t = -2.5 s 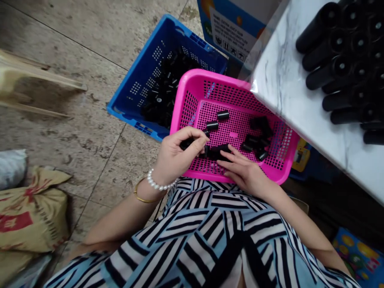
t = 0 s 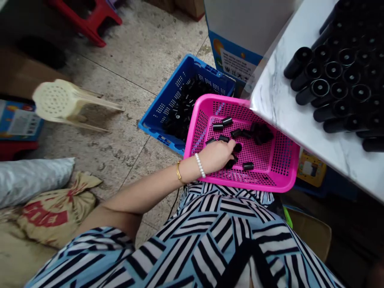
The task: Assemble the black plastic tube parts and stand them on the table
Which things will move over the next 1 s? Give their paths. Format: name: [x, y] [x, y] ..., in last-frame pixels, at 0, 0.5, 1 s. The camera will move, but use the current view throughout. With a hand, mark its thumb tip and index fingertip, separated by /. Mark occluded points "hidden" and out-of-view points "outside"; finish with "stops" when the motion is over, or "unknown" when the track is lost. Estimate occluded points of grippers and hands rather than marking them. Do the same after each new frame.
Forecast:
pink plastic basket: [242, 142] [239, 142] [231, 142]
left hand: [232, 155]/[233, 148] [207, 136]/[198, 119] [191, 142]/[195, 134]

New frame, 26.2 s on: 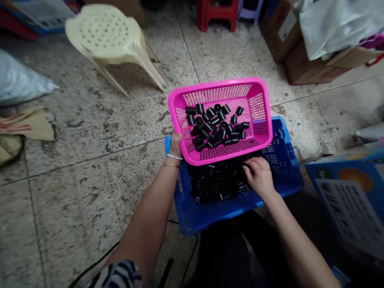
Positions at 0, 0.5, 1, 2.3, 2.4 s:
pink plastic basket: [225, 147] [246, 254] outside outside outside
right hand: [248, 168]/[247, 163] outside outside outside outside

